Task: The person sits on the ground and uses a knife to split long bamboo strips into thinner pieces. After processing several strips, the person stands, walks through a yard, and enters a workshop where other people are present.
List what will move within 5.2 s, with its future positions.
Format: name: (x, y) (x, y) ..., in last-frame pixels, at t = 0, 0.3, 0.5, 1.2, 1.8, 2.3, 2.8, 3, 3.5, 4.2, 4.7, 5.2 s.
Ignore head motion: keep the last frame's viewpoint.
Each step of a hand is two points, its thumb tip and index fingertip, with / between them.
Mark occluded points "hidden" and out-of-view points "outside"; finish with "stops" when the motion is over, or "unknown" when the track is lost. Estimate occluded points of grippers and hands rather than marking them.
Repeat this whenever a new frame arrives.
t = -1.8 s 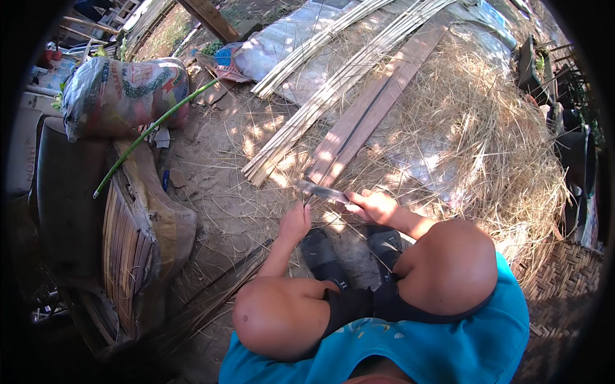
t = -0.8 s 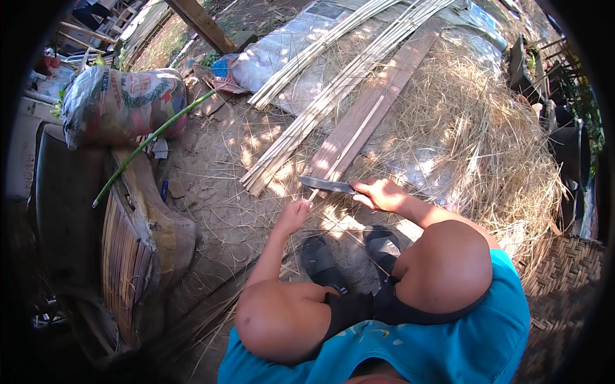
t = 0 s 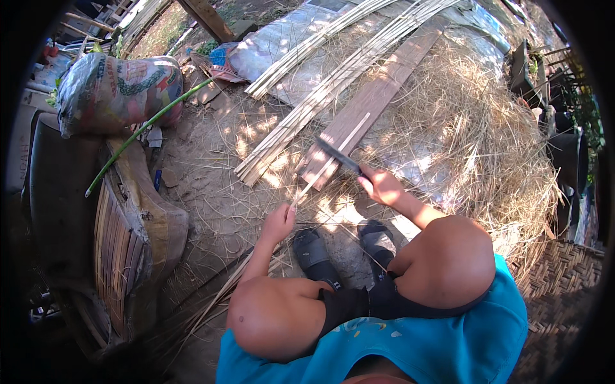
long knife with wooden handle: (346, 161) (412, 112) (324, 189) (366, 141) (386, 123) (371, 146) (374, 156) (368, 154) (370, 155) (341, 198) (324, 185) (317, 190)
thin bamboo strip: (306, 190) (298, 201) (308, 186) (290, 205) (268, 253) hidden hidden hidden hidden hidden hidden hidden
thin bamboo strip: hidden hidden hidden hidden hidden (322, 81) (343, 55) (324, 39) (343, 42) (371, 83) (363, 129) (367, 123)
left hand: (291, 207)/(289, 214) (289, 213)/(288, 221) (299, 198)/(298, 209) (286, 210)/(282, 215) (249, 256)/(245, 258) (256, 141)/(258, 141) (260, 132)/(255, 133) (241, 103)/(234, 98) (277, 97)/(278, 106) (337, 117)/(332, 126) (386, 103)/(379, 108) (386, 96)/(380, 97)
right hand: (363, 181)/(362, 168) (406, 131)/(409, 130) (345, 200)/(342, 187) (371, 170)/(372, 157) (398, 139)/(401, 131) (379, 170)/(382, 159) (381, 177)/(383, 162) (378, 176)/(381, 159) (377, 180)/(387, 161) (366, 211)/(362, 194) (360, 214)/(355, 211) (357, 203)/(353, 198)

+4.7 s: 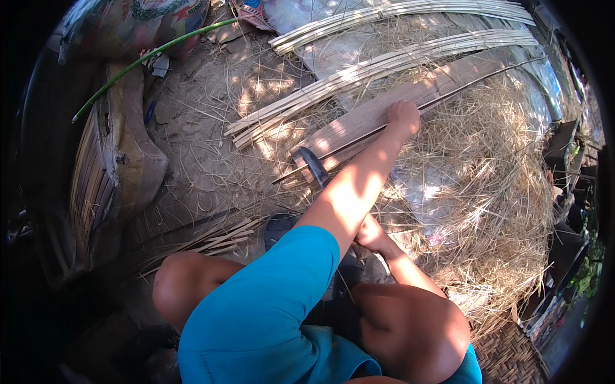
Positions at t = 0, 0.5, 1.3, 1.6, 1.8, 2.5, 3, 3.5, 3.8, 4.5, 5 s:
long knife with wooden handle: (320, 175) (310, 179) (342, 147) (308, 175) (296, 189) (273, 202) (394, 142) (383, 133) (457, 129) (350, 157) (425, 126)
thin bamboo strip: (384, 128) (391, 124) (383, 124) (385, 123) (380, 122) (365, 126) (392, 115) (390, 113) (386, 119) (375, 127) (363, 130)
left hand: (421, 113)/(412, 114) (424, 106)/(417, 103) (426, 109)/(415, 112) (425, 107)/(414, 110) (421, 106)/(410, 107) (396, 112)/(385, 112) (290, 181)/(286, 187) (286, 182)/(279, 185) (281, 186)/(273, 191) (285, 194)/(277, 195) (253, 205)/(249, 215)
right hand: (345, 220)/(341, 214) (347, 209)/(345, 201) (345, 208)/(342, 197) (324, 220)/(322, 209) (326, 226)/(322, 208) (306, 229)/(306, 222) (405, 179)/(414, 160) (400, 158)/(404, 156) (439, 148)/(444, 150) (380, 174)/(385, 168) (424, 152)/(427, 153)

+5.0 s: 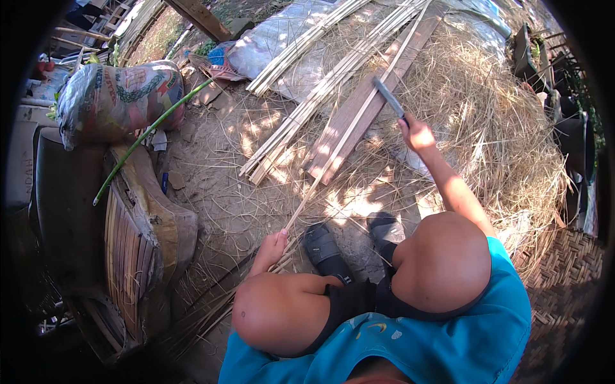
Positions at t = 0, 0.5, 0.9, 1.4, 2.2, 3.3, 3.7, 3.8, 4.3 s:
long knife with wooden handle: (393, 102) (390, 112) (397, 98) (352, 148) (343, 165) (366, 122) (367, 124) (337, 166) (347, 150)
thin bamboo strip: (348, 132) (344, 141) (338, 150) (335, 147) (338, 147) (334, 153) (325, 166) (325, 159) (325, 166)
left hand: (284, 232)/(284, 243) (280, 235)/(282, 248) (277, 229)/(278, 240) (279, 222)/(279, 233) (283, 218)/(283, 230) (284, 221)/(284, 235) (271, 229)/(274, 245) (285, 220)/(284, 228) (296, 205)/(290, 212)
right hand: (402, 123)/(407, 123) (389, 134)/(393, 132) (398, 120)/(402, 119) (385, 140)/(389, 135) (379, 152)/(380, 146) (378, 139)/(381, 135) (387, 136)/(390, 132) (374, 146)/(376, 141) (367, 166)/(368, 154)

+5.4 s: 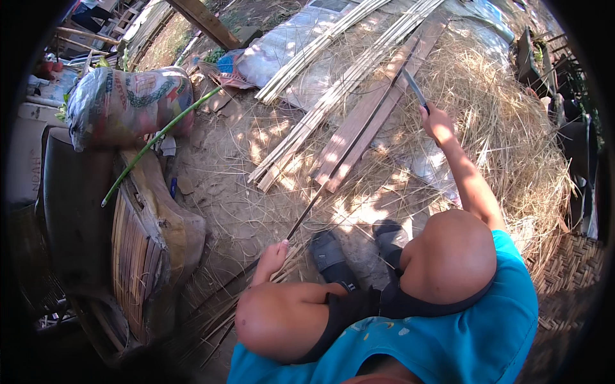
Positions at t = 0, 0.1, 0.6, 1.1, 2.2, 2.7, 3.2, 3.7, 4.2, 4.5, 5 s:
long knife with wooden handle: (418, 92) (338, 190) (345, 172) (426, 88) (350, 163) (396, 116) (431, 101) (371, 136) (354, 162) (393, 120) (405, 108)
thin bamboo strip: (317, 195) (320, 181) (317, 186) (310, 209) (319, 195) (305, 213) (302, 209) (312, 205) (313, 209) (307, 214) (301, 223)
left hand: (286, 240)/(283, 252) (300, 220)/(298, 232) (305, 215)/(303, 226) (288, 247)/(286, 258) (303, 216)/(304, 230) (291, 233)/(291, 242) (296, 223)/(292, 227) (307, 212)/(305, 223) (312, 215)/(307, 221) (310, 214)/(304, 218) (297, 224)/(298, 235)
right hand: (418, 111)/(422, 111) (376, 172)/(378, 165) (369, 188)/(367, 175) (418, 111)/(423, 109) (372, 171)/(372, 159) (402, 139)/(404, 130) (431, 121)/(435, 120) (379, 158)/(380, 149) (370, 179)/(371, 168) (406, 141)/(409, 137) (400, 130)/(403, 125)

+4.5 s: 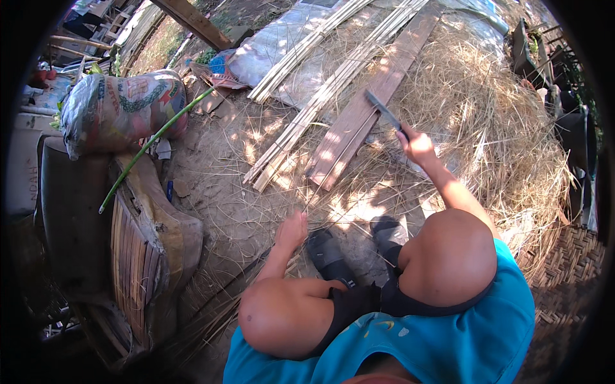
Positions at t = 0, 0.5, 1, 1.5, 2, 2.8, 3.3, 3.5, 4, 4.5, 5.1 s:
long knife with wooden handle: (388, 115) (401, 103) (394, 117) (400, 137) (514, 164) (422, 184) (420, 183) (422, 181) (466, 174) (546, 220) (466, 173)
thin bamboo strip: (303, 213) (297, 222) (285, 229) (286, 251) stops
large pile of bamboo shavings: (495, 125) (495, 125) (495, 125) (501, 127) (517, 140) (507, 130) stops
handful of bamboo shavings: hidden hidden hidden hidden hidden (315, 204) (303, 194) (321, 195) (366, 193) (519, 113) hidden
left hand: (306, 212)/(301, 217) (293, 223)/(294, 234) (280, 230)/(280, 242) (256, 269)/(253, 271) (213, 269)/(208, 260) (296, 209)/(283, 195) (301, 199)/(294, 195) (317, 206)/(309, 200) (341, 212)/(338, 203) (505, 134)/(512, 84) (264, 82)/(256, 77)
right hand: (402, 136)/(404, 132) (396, 125)/(399, 120) (398, 138)/(400, 134) (402, 138)/(401, 139) (505, 161)/(511, 166) (434, 236)/(433, 220) (442, 245)/(441, 232) (445, 245)/(442, 234) (464, 229)/(460, 223) (529, 220)/(525, 211) (472, 185)/(472, 182)

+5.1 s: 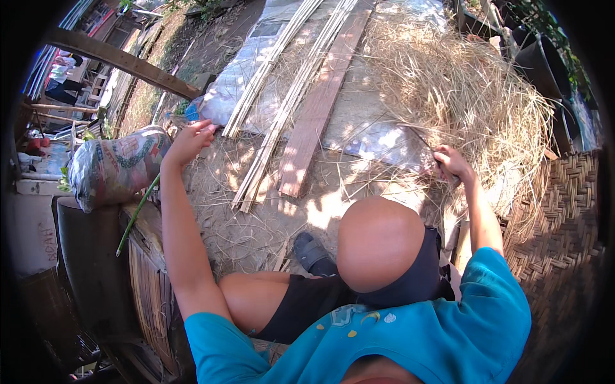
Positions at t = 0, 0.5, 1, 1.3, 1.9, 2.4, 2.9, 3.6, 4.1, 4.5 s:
long knife with wooden handle: (428, 146) (384, 166) (347, 90) (327, 88) (332, 149) (334, 154) stops
thin bamboo strip: hidden hidden hidden hidden (307, 80) (274, 61) (285, 50) hidden hidden hidden
left hand: (216, 122)/(214, 118) (206, 176)/(198, 175) (224, 176)/(222, 178) (233, 161)/(233, 164) (281, 136)/(280, 135) (254, 119)/(253, 124) (256, 112)/(258, 121) (251, 219)/(249, 216) (244, 281)/(254, 302) (267, 193)/(254, 215)
right hand: (439, 156)/(441, 153) (386, 190)/(391, 184) (352, 101)/(353, 106) (331, 108)/(328, 105) (336, 167)/(336, 172) (343, 174)/(349, 166) (345, 175)/(352, 165) (372, 195)/(384, 195) (470, 279)/(473, 277) (486, 138)/(483, 143)

